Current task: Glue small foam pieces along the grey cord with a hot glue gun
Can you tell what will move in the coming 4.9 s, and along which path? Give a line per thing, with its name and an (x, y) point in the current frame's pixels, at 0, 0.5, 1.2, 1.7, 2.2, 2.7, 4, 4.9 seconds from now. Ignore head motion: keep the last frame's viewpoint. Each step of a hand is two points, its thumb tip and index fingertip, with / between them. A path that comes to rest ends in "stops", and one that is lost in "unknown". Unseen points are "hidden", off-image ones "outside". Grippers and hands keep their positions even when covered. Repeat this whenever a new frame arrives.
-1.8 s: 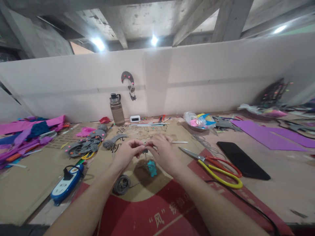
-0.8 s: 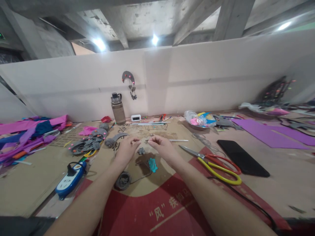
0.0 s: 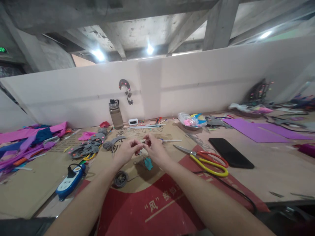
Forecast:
small grey foam piece: (138, 152) (136, 151) (138, 152) (137, 153) (137, 153) (148, 143) (140, 146) (111, 126)
grey cord: (138, 172) (137, 161) (138, 161) (137, 163) (136, 164) (138, 165) (139, 167) (128, 173)
left hand: (144, 144)/(140, 149) (138, 139)/(138, 143) (141, 142)/(142, 146) (142, 142)/(143, 142) (139, 142)/(138, 145) (146, 150)/(147, 147) (139, 145)/(138, 145) (110, 128)/(109, 128)
right hand: (144, 144)/(144, 139) (144, 136)/(142, 139) (143, 142)/(142, 144) (145, 141)/(145, 143) (141, 142)/(142, 144) (150, 133)/(148, 136) (144, 149)/(142, 151) (137, 157)/(133, 158)

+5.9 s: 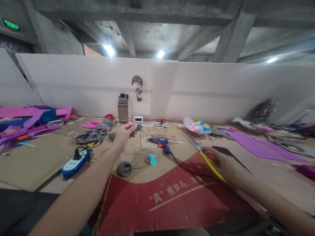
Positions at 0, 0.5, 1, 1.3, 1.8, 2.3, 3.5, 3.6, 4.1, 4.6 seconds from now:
small grey foam piece: (139, 127) (138, 130) (139, 134) (140, 134) (140, 136) (140, 136) (136, 125) (139, 127) (146, 134) (152, 139)
grey cord: (142, 148) (140, 148) (141, 152) (141, 152) (140, 152) (141, 152) (139, 148) (140, 148) (147, 154) (149, 156)
scissors with yellow and red handles: (205, 156) (163, 141) (165, 144) (166, 144) (165, 144) (164, 145) (174, 141) (175, 141) (182, 144) (189, 146)
left hand: (138, 126)/(137, 127) (138, 127)/(137, 129) (140, 130)/(139, 132) (141, 130)/(140, 133) (142, 132)/(141, 134) (142, 131)/(141, 134) (134, 123)/(134, 123) (138, 125)/(137, 125) (147, 130)/(145, 132) (151, 134)/(151, 135)
right hand: (208, 158)/(202, 147) (163, 142)/(160, 135) (168, 146)/(164, 139) (167, 146)/(165, 139) (168, 147)/(165, 139) (165, 148)/(163, 140) unknown

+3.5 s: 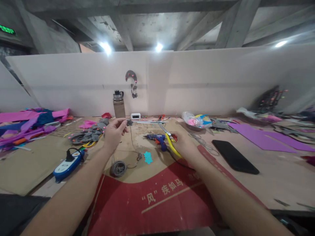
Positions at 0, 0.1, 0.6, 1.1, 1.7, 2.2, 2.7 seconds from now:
small grey foam piece: (129, 123) (133, 125) (139, 132) (146, 137) (124, 124) (131, 128) (143, 143)
grey cord: (133, 147) (134, 147) (139, 154) (143, 155) (143, 159) stops
scissors with yellow and red handles: (170, 138) (171, 137) (180, 140) (184, 143) stops
left hand: (127, 121)/(127, 121) (131, 123)/(130, 122) (138, 128)/(138, 130) (144, 132)/(144, 133) (123, 121)/(124, 123) (130, 125)/(130, 127) (145, 139)/(145, 141)

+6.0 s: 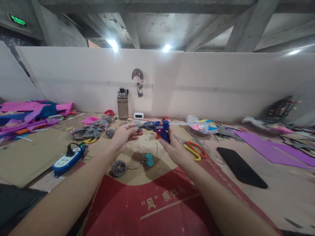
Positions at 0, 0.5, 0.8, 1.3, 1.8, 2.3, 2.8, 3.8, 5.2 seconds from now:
small grey foam piece: (139, 126) (139, 126) (139, 125) (139, 126) (138, 125) (138, 125) (138, 125) (136, 125) (153, 138)
blue hot glue gun: (160, 128) (160, 128) (160, 128) (160, 128) (160, 128) (161, 127) (160, 127) (162, 127) (165, 141)
left hand: (139, 129)/(139, 126) (139, 128)/(139, 125) (138, 128)/(138, 125) (139, 128)/(138, 125) (139, 128)/(139, 125) (138, 128)/(138, 125) (138, 128)/(138, 125) (136, 127)/(135, 123) (154, 140)/(152, 139)

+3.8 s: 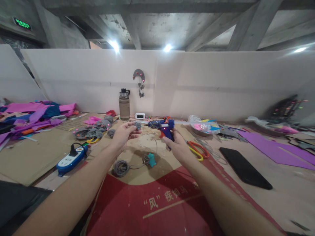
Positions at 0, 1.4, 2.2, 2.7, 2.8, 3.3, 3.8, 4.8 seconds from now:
small grey foam piece: (138, 125) (155, 138) (154, 139) (156, 140) (153, 139) stops
blue hot glue gun: (164, 127) (168, 141) stops
left hand: (137, 126)/(137, 123) (155, 140)/(154, 138) (154, 139)/(153, 138) (154, 140)/(153, 140) (153, 139)/(152, 138) (153, 136)/(151, 136) (156, 139)/(154, 138) (155, 138)/(154, 140)
right hand: (164, 136)/(165, 130) (160, 138)/(159, 139) (160, 138)/(156, 135) (163, 137)/(162, 138) (167, 135)/(165, 136) (161, 138)/(159, 136) (160, 141)/(158, 142) (157, 139)/(154, 139)

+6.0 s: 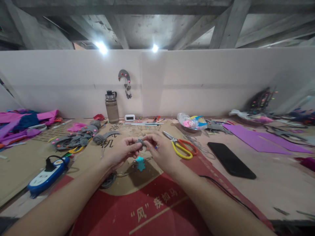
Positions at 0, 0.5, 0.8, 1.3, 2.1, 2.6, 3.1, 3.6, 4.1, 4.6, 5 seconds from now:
small grey foam piece: (141, 142) (139, 142) (140, 141) (141, 141) (138, 141) (130, 152) (141, 142) (141, 142) (140, 143) (141, 146) (143, 147)
left hand: (142, 144)/(141, 146) (142, 147)/(139, 145) (140, 142)/(138, 145) (139, 139)/(138, 143) (142, 145)/(140, 144) (134, 152)/(131, 155) (138, 141)/(138, 143) (143, 147)/(141, 148) (139, 140)/(138, 148) (142, 144)/(141, 149) (142, 147)/(142, 149)
right hand: (146, 141)/(144, 142) (146, 145)/(144, 147) (148, 141)/(145, 143) (150, 140)/(145, 140) (145, 144)/(144, 145) (147, 140)/(147, 144) (144, 143)/(146, 145) (142, 146)/(144, 147) (143, 140)/(143, 142) (143, 146)/(141, 147) (146, 148)/(145, 151)

